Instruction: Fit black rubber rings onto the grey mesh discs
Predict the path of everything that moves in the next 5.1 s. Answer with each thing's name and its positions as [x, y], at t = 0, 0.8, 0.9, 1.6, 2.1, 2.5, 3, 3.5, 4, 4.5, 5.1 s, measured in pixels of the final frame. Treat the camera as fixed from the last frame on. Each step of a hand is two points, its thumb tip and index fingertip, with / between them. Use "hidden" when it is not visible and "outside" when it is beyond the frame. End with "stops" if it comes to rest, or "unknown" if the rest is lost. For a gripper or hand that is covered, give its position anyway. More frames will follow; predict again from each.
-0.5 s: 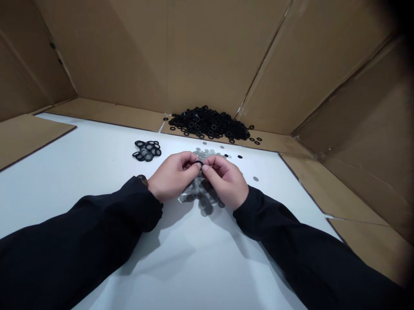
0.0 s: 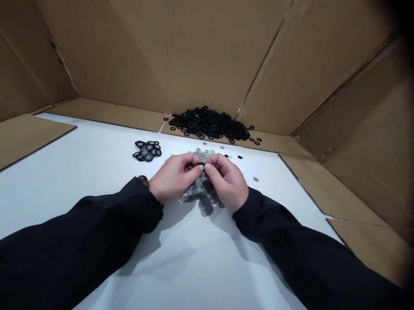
black rubber ring with mesh disc: [202, 165] [202, 170] [195, 160] [160, 153] hidden hidden hidden hidden hidden hidden hidden
black rubber ring: hidden hidden hidden hidden [233, 143] [214, 156] [196, 165] [196, 166] [200, 166] stops
left hand: [206, 167]/[202, 172] [205, 169]/[204, 175] [196, 158]/[195, 162] [161, 144]/[159, 148] [168, 156]/[172, 161] [179, 161]/[188, 159] [199, 165]/[195, 172] [200, 166]/[196, 172] [203, 170]/[202, 175] [202, 173]/[200, 172] [203, 169]/[200, 172]
right hand: [206, 166]/[206, 170] [208, 179]/[195, 157] [210, 171]/[204, 149] [235, 144]/[233, 144] [235, 144]/[232, 144] [214, 161]/[217, 160] [204, 178]/[203, 168] [204, 170]/[206, 172] [204, 169]/[205, 169] [198, 172]/[204, 170] [202, 166]/[205, 170]

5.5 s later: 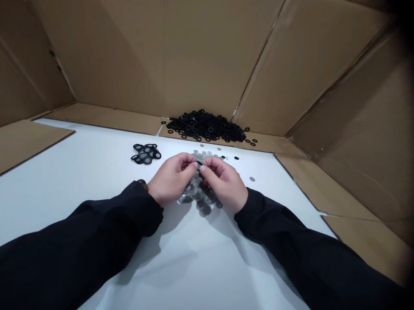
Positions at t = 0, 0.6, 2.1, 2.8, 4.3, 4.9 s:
black rubber ring: [199, 164] [199, 170] [200, 167] [201, 165] [201, 174] [200, 177]
grey mesh disc: [199, 165] [199, 169] [201, 168] [201, 166] [200, 174] [199, 177]
left hand: [201, 164]/[199, 167] [200, 172]/[197, 176] [204, 169]/[200, 174] [205, 166]/[201, 172] [203, 175]/[201, 179] [201, 178]/[195, 183]
right hand: [200, 166]/[203, 171] [199, 173]/[202, 177] [205, 166]/[206, 172] [204, 169]/[207, 173] [205, 179]/[195, 169] [203, 182]/[193, 173]

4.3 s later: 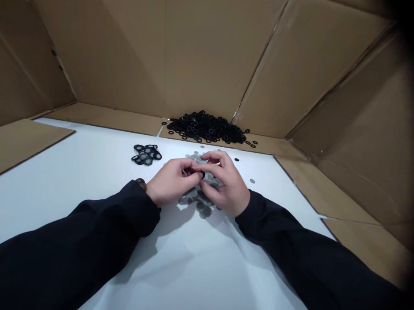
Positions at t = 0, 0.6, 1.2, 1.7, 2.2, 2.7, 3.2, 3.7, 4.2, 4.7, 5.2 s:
black rubber ring: [201, 175] [200, 178] [167, 150] hidden hidden hidden hidden hidden hidden hidden hidden
grey mesh disc: [201, 175] [199, 178] [167, 150] hidden hidden hidden hidden hidden hidden hidden hidden
black rubber ring: hidden hidden hidden [224, 138] [204, 173] [198, 169] [199, 171] [201, 172] [199, 170] [200, 172] [200, 166]
grey mesh disc: hidden hidden hidden hidden hidden [208, 179] [209, 170] [202, 172] [200, 170] [200, 172] [201, 167]
left hand: [203, 176]/[201, 180] [201, 179]/[195, 184] [167, 147]/[171, 146] [160, 146]/[160, 147] [206, 174]/[202, 181] [201, 168]/[195, 175] [203, 170]/[198, 177] [203, 172]/[200, 178] [200, 173]/[199, 176] [200, 174]/[197, 179] [202, 165]/[199, 169]
right hand: [205, 180]/[195, 170] [204, 183]/[193, 174] [230, 139]/[226, 132] [225, 137]/[225, 133] [205, 180]/[200, 170] [210, 181]/[210, 181] [206, 170]/[209, 173] [202, 171]/[205, 175] [201, 171]/[204, 172] [203, 171]/[205, 175] [202, 169]/[203, 172]

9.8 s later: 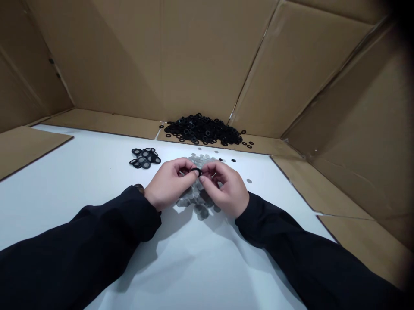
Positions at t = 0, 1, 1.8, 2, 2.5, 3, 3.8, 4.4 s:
right hand: [202, 179]/[201, 172] [205, 177]/[205, 178] [206, 178]/[207, 180] [205, 177]/[205, 177] [204, 180]/[202, 175] [203, 181]/[203, 177] [206, 179]/[206, 180] [201, 183]/[203, 175]

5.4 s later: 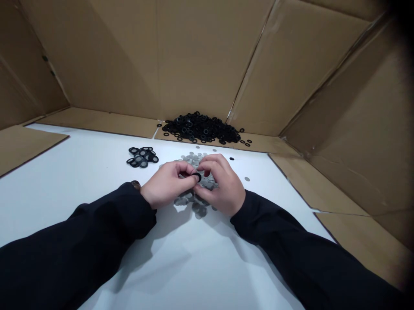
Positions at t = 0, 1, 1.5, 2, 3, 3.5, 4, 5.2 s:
black rubber ring: [197, 177] [151, 152] hidden hidden hidden hidden hidden hidden
small solid black rubber disc: hidden [215, 158] [230, 152] hidden hidden hidden hidden hidden
small solid black rubber disc: [232, 158] [232, 158] [232, 158] [227, 159] [244, 159] hidden hidden hidden
black rubber ring: hidden hidden hidden hidden hidden hidden [218, 138] [230, 165]
left hand: [201, 178]/[198, 183] [151, 149]/[154, 154] [153, 156]/[157, 155] [146, 154]/[149, 153] [155, 154]/[157, 151] [173, 177]/[179, 165] [175, 186]/[182, 169] [196, 181]/[195, 167]
right hand: [198, 181]/[195, 170] [219, 159]/[215, 156] [229, 155]/[228, 155] [230, 155]/[229, 154] [249, 154]/[249, 157] [230, 143]/[231, 138] [216, 141]/[216, 137] [232, 166]/[233, 166]

